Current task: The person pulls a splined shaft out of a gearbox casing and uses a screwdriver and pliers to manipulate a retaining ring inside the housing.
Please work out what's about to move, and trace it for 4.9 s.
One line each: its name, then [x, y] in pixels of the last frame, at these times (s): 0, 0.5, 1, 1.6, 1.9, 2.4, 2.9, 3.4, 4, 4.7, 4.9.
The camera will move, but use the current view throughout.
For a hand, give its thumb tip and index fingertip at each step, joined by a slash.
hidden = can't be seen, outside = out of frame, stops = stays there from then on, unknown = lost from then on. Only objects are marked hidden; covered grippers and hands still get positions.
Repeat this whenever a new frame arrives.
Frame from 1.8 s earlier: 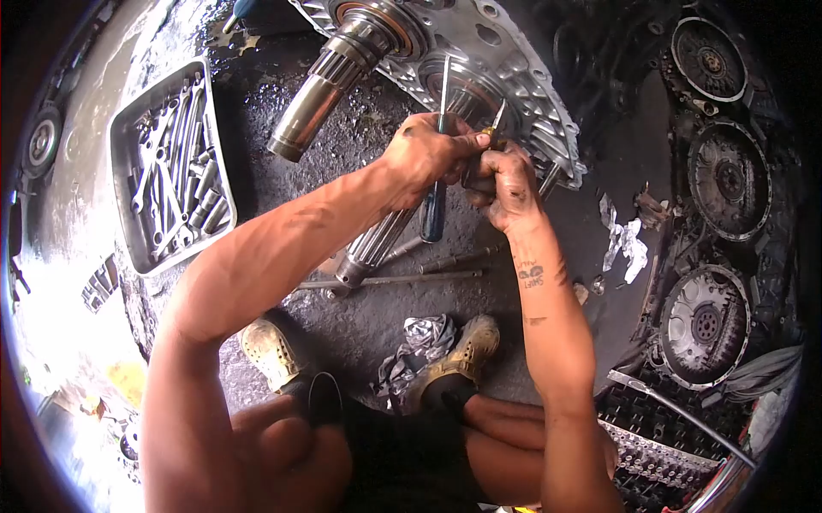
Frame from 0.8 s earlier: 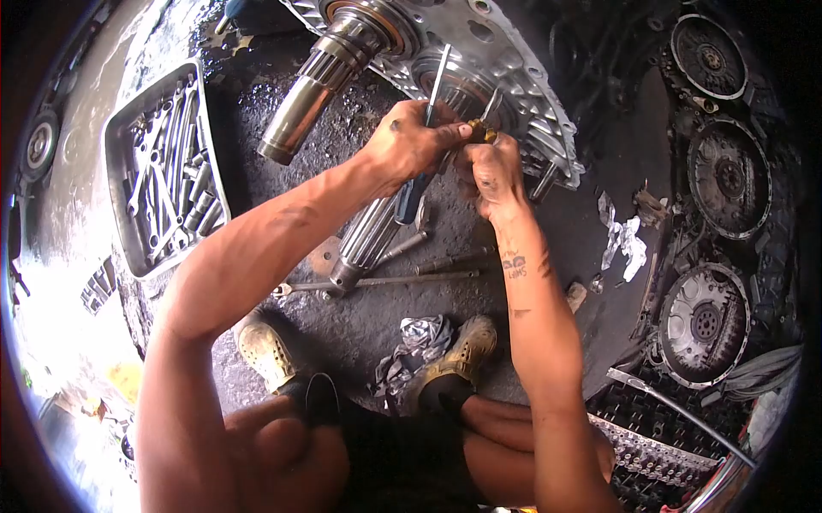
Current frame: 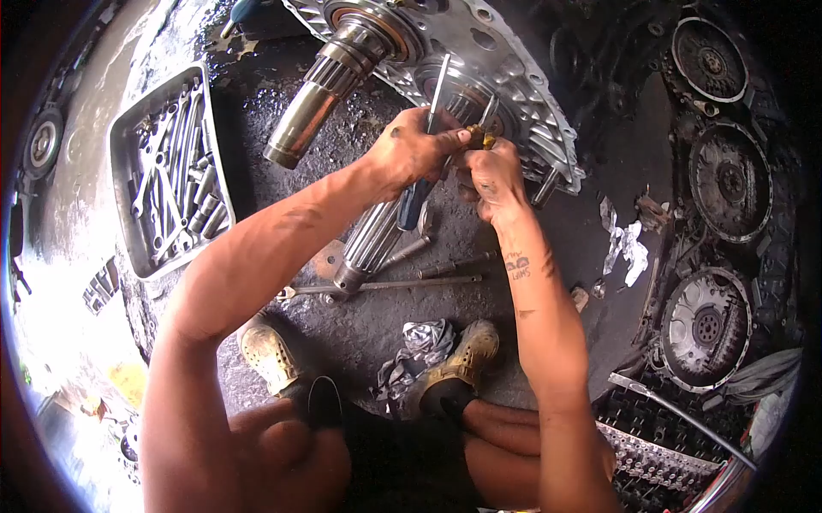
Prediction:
blue-handled screwdriver: [425, 141] [393, 180] [378, 155] [370, 134] [368, 154] [369, 132] [351, 123] [336, 141] [355, 142] [428, 164] [429, 151]
left hand: [472, 135]/[461, 139] [422, 144]/[424, 144] [414, 130]/[416, 110] [395, 121]/[397, 110] [396, 154]/[385, 132] [392, 131]/[389, 117] [375, 98]/[373, 107] [386, 100]/[382, 116] [379, 127]/[372, 133] [464, 151]/[451, 159] [462, 143]/[454, 155]
right hand: [464, 156]/[464, 148] [455, 149]/[453, 149] [451, 150]/[452, 146] [453, 150]/[462, 155] [455, 150]/[448, 146] [454, 147]/[457, 146] [452, 145]/[450, 143] [455, 144]/[454, 147] [458, 147]/[456, 143] [475, 146]/[466, 141] [483, 138]/[472, 139]

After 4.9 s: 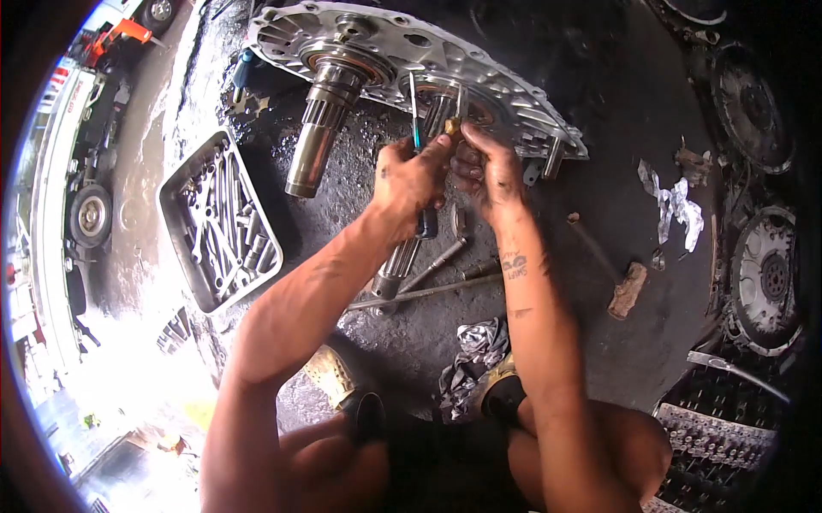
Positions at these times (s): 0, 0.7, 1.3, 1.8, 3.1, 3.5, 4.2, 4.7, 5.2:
blue-handled screwdriver: [419, 154] [408, 172] [404, 220] [353, 225] [343, 227] [342, 230] [336, 241] stops
snap ring pliers with yellow pivot: [453, 135] [455, 149] [449, 192] [505, 186] [490, 144] [499, 150] [498, 136] [479, 134] [474, 130]
left hand: [445, 138]/[444, 151] [432, 152]/[437, 165] [406, 224]/[417, 202] [355, 253]/[356, 225] [336, 241]/[338, 225] [335, 246]/[338, 225] [485, 160]/[479, 159] [471, 143]/[467, 154] [453, 143]/[447, 148]
right hand: [466, 128]/[458, 132] [445, 143]/[450, 147] [442, 198]/[439, 187] [501, 197]/[503, 192] [464, 154]/[482, 147] [499, 165]/[496, 142] [486, 146]/[478, 137] [475, 135]/[469, 139] [475, 137]/[460, 134]

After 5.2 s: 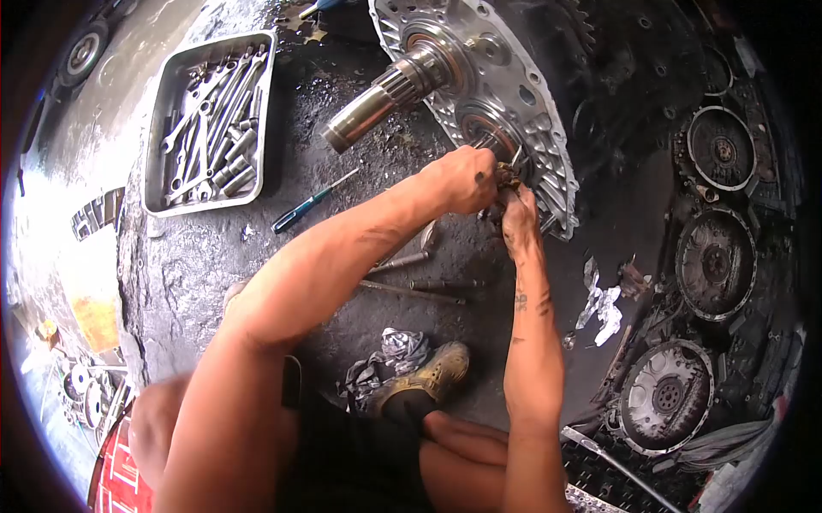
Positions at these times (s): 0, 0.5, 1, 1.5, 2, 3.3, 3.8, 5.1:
snap ring pliers with yellow pivot: [506, 178] [512, 190] [499, 172] [501, 168] [500, 168] [490, 158] [505, 167] [491, 159]
left hand: [489, 180]/[480, 181] [485, 199]/[487, 190] [495, 164]/[493, 177] [494, 149]/[490, 163] [489, 150]/[495, 171] [480, 150]/[479, 151] [495, 143]/[491, 129] [497, 185]/[482, 165]
right hand: [501, 183]/[487, 172] [509, 196]/[497, 186] [502, 176]/[488, 161] [497, 159]/[487, 151] [505, 158]/[488, 154] [477, 166]/[468, 145] [507, 195]/[506, 182] [428, 287]/[427, 281]

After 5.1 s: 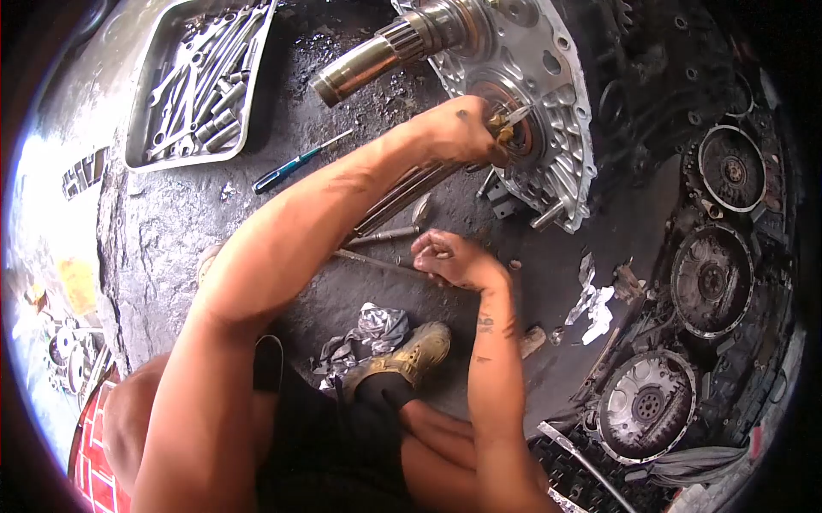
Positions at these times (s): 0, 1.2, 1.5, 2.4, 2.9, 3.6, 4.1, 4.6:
snap ring pliers with yellow pivot: [501, 131] [511, 180] [498, 149] [505, 140] [502, 134] [515, 169] [514, 170] [520, 175]
left hand: [505, 159]/[490, 137] [508, 174]/[498, 180] [501, 142]/[483, 149] [506, 138]/[490, 139] [513, 131]/[488, 127] [523, 164]/[505, 163] [330, 188]/[328, 176] [293, 168]/[299, 147]
right hand: [416, 264]/[415, 258] [468, 176]/[527, 170] [454, 144]/[512, 140] [469, 136]/[516, 132] [454, 118]/[498, 133] [477, 160]/[524, 161] [499, 170]/[537, 164] [505, 183]/[541, 169]

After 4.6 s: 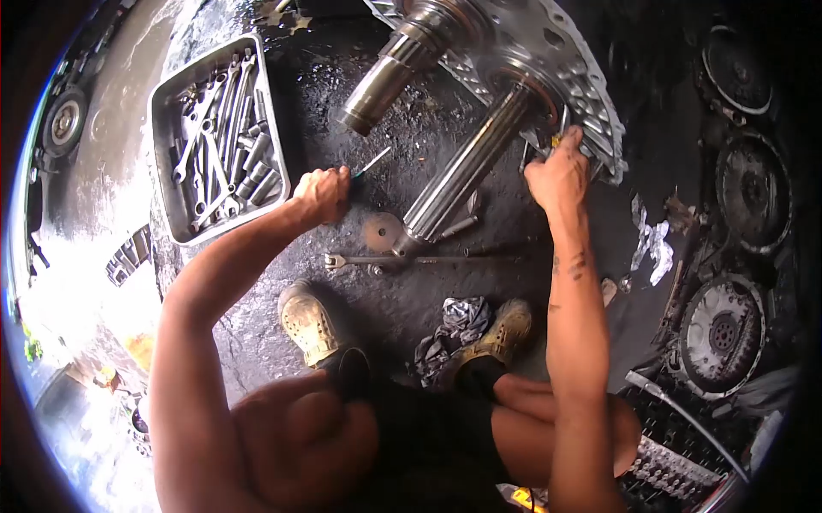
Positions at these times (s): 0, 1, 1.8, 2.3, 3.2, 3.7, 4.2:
blue-handled screwdriver: [347, 182] [341, 198] [378, 190] [466, 139] [498, 152] [493, 149] [487, 145]
snap ring pliers with yellow pivot: [555, 146] [558, 149] [554, 145] [549, 150] [543, 143] stops
left hand: [342, 196]/[340, 176] [335, 213]/[334, 188] [376, 203]/[375, 177] [490, 152]/[486, 152] [539, 172]/[533, 160] [541, 165]/[533, 160] [537, 159]/[527, 156]
right hand: [544, 157]/[571, 135] [541, 163]/[572, 135] [532, 147]/[547, 126] [545, 157]/[544, 147] [548, 150]/[532, 136] [544, 147]/[531, 132] [540, 142]/[529, 125]

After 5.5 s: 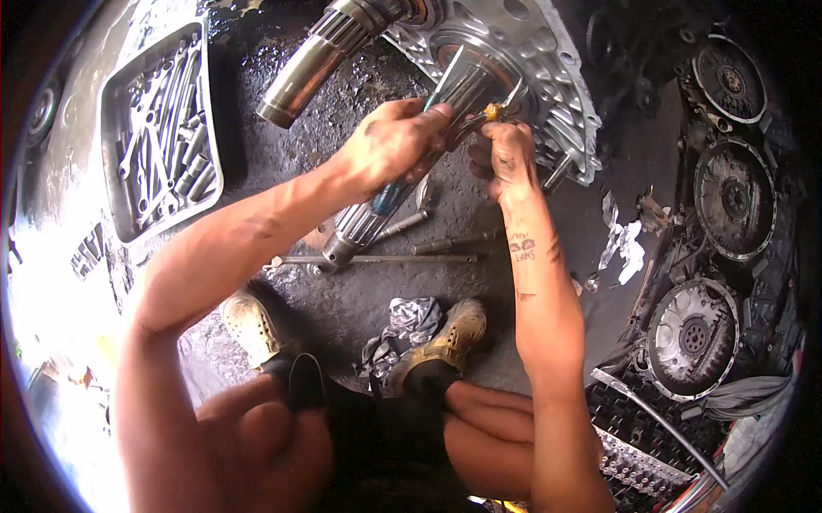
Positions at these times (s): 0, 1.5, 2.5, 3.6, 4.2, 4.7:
blue-handled screwdriver: [416, 132] [431, 116] [388, 194] [450, 189] [452, 191] hidden
snap ring pliers with yellow pivot: [491, 119] [491, 113] [493, 113] [473, 109] stops
left hand: [451, 114]/[449, 129] [473, 129]/[453, 123] [398, 198]/[391, 188] [460, 189]/[459, 172] [473, 203]/[462, 190] [491, 198]/[475, 189]

